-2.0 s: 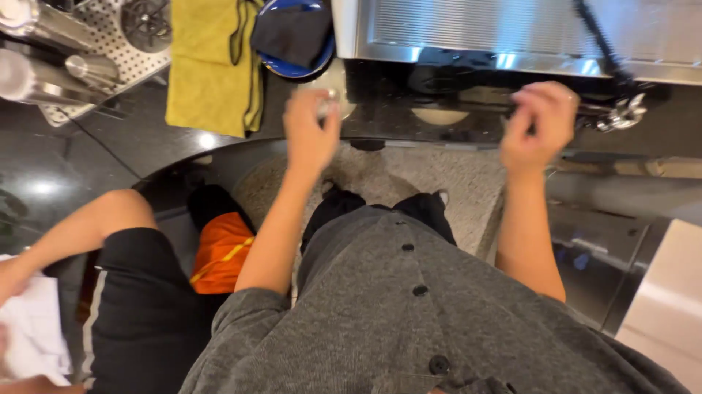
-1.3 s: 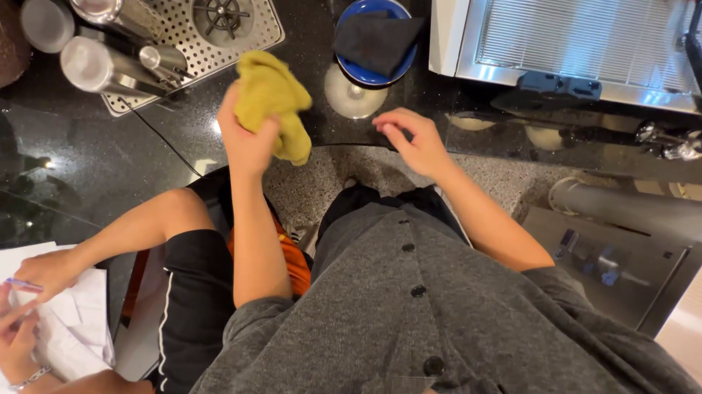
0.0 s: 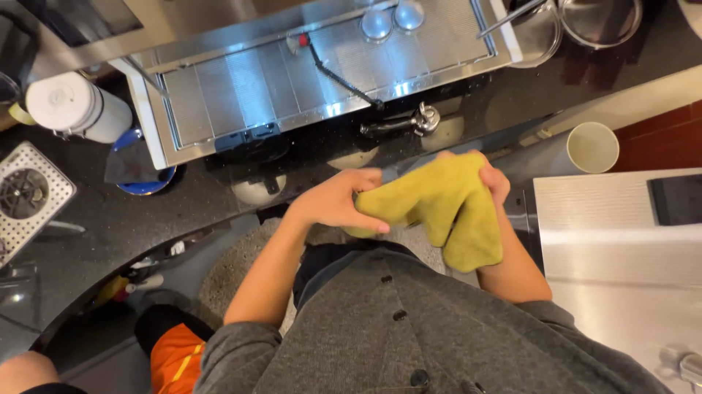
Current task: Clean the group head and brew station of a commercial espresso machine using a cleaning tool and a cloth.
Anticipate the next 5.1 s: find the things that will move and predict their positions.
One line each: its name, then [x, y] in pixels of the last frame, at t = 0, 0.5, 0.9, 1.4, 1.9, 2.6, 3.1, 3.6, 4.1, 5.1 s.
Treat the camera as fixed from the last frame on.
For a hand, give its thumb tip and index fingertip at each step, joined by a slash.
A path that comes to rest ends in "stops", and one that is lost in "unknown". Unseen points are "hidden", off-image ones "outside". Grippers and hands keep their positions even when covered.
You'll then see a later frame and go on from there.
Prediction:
yellow cloth with black trim: [444, 202] [418, 92] [321, 71] [327, 59] [335, 69] [334, 68] [323, 59] [329, 59] [353, 69] [315, 51]
left hand: [380, 225]/[374, 209] [327, 185]/[336, 183] [241, 122]/[266, 92] [239, 123]/[268, 88] [246, 117]/[275, 86] [248, 106]/[279, 76] [241, 99]/[271, 69] [238, 98]/[270, 66] [216, 109]/[250, 74] [149, 70]/[174, 15]
right hand: [481, 181]/[455, 185] [504, 72]/[482, 36] [435, 16]/outside [438, 20]/outside [419, 20]/[377, 8] outside outside [454, 30]/[423, 7] [477, 58]/[443, 27] [454, 16]/outside

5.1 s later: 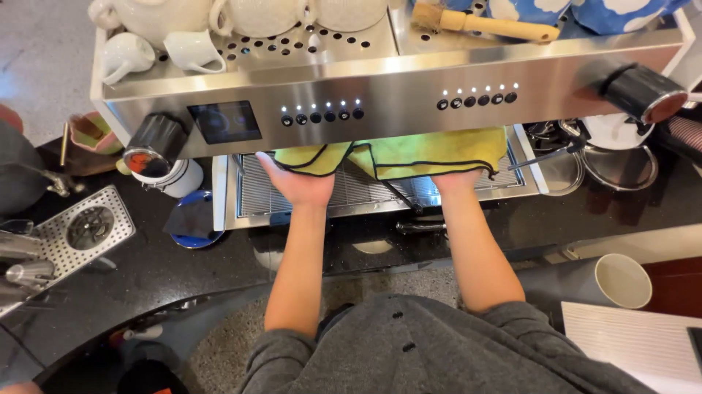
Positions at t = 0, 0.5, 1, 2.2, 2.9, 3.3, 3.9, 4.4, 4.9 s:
yellow cloth with black trim: [384, 153] [389, 160] [390, 150] [380, 144] [366, 152] [364, 184] [394, 166] [420, 120] [410, 130]
left hand: [255, 153]/[284, 119] [257, 152]/[294, 123] [273, 133]/[293, 111] [257, 142]/[279, 108] [370, 153]/[368, 138] [341, 154]/[363, 150] [378, 188]/[370, 166] [321, 179]/[345, 161] [312, 183]/[347, 163]
right hand: [488, 139]/[465, 119] [497, 126]/[474, 107] [495, 116]/[476, 99] [488, 119]/[465, 100] [383, 149]/[386, 119] [392, 163]/[390, 143] [410, 174]/[401, 160] [457, 108]/[439, 91] [435, 112]/[426, 99]

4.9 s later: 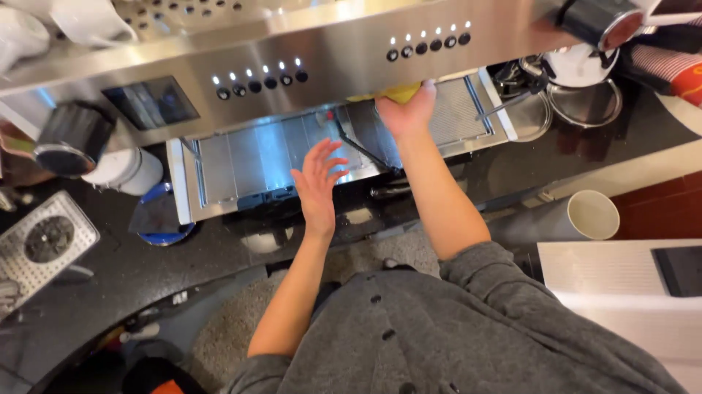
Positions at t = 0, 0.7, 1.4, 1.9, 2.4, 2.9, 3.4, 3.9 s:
yellow cloth with black trim: [393, 93] [407, 122] [444, 232] [423, 231] [336, 277] [391, 288] [410, 250] [480, 173]
left hand: [292, 169]/[327, 141] [320, 159]/[335, 145] [406, 209]/[419, 193] [429, 247]/[437, 232] [296, 252]/[293, 248] [375, 267]/[374, 265] [437, 282]/[450, 255] [436, 256]/[474, 232]
right hand: [418, 69]/[408, 54] [453, 113]/[421, 96] [469, 261]/[452, 229] [430, 252]/[425, 225] [436, 278]/[429, 271] [389, 272]/[389, 277] [455, 236]/[430, 239] [521, 165]/[496, 141]

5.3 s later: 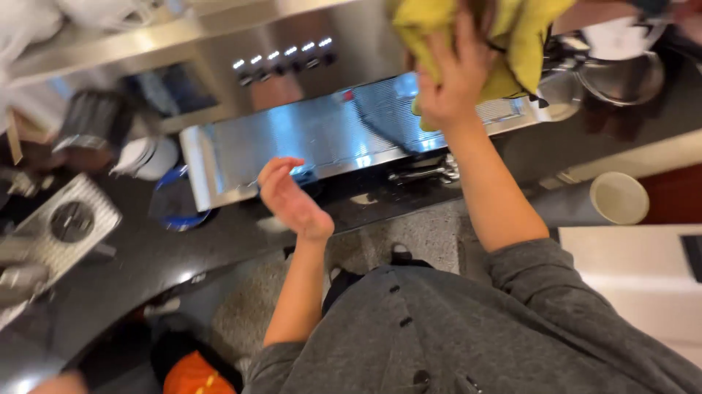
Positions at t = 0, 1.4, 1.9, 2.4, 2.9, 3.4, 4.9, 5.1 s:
yellow cloth with black trim: [483, 49] [250, 204] [230, 206] [230, 211] [230, 208] [229, 206] [223, 200] [226, 198]
left hand: [295, 214]/[280, 169] [208, 240]/[225, 188] [217, 233]/[231, 202] [217, 237]/[230, 205] [214, 237]/[230, 205] [214, 236]/[226, 202] [208, 231]/[222, 196] [202, 231]/[216, 195]
right hand: [420, 67]/[428, 29] [268, 240]/[248, 222] [286, 155]/[277, 138] [244, 164]/[243, 153] [247, 165]/[242, 153] [228, 172]/[224, 163] unknown

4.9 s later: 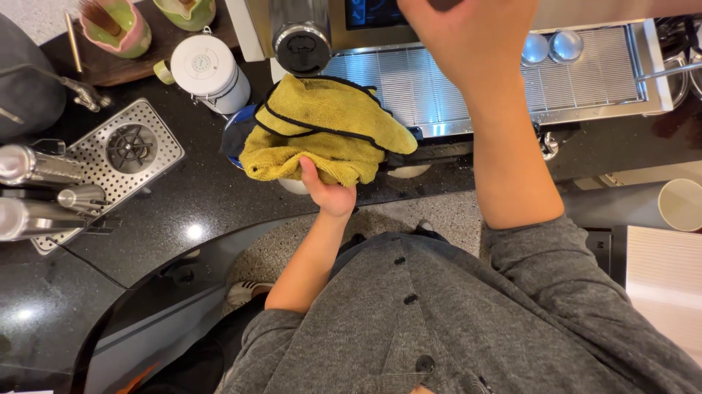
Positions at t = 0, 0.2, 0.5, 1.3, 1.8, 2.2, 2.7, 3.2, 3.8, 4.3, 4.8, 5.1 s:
yellow cloth with black trim: [320, 131] [324, 129] [320, 133] [305, 130] [297, 126] [297, 126] [303, 126] stops
left hand: [302, 161]/[316, 128] [298, 160]/[311, 125] [293, 166]/[304, 128] [274, 166]/[283, 118] [264, 163]/[284, 116] [265, 160]/[285, 115] [269, 161]/[283, 117] [269, 160]/[281, 117] [269, 156]/[285, 113] [270, 152]/[284, 113] stops

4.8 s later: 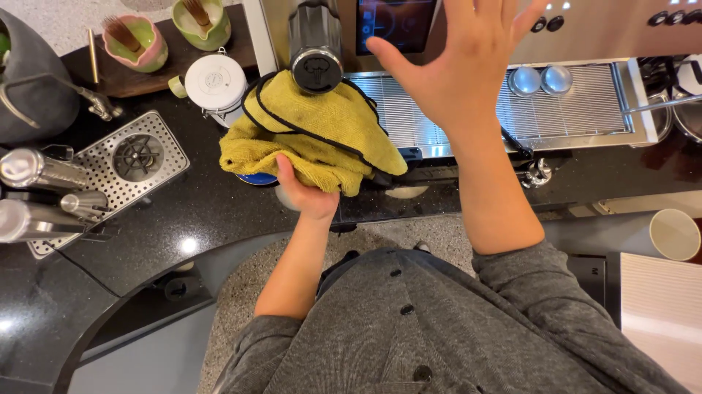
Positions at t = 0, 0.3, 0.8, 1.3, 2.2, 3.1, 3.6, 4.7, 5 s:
yellow cloth with black trim: [310, 131] [308, 131] [306, 127] [307, 125] [311, 116] [318, 115] [318, 115] [467, 187] [536, 192]
left hand: [276, 159]/[290, 122] [277, 156]/[292, 120] [274, 151]/[289, 114] [274, 147]/[290, 111] [293, 132]/[305, 105] [308, 124]/[312, 101] [309, 120]/[318, 98] [439, 177]/[436, 141] [476, 192]/[475, 169]

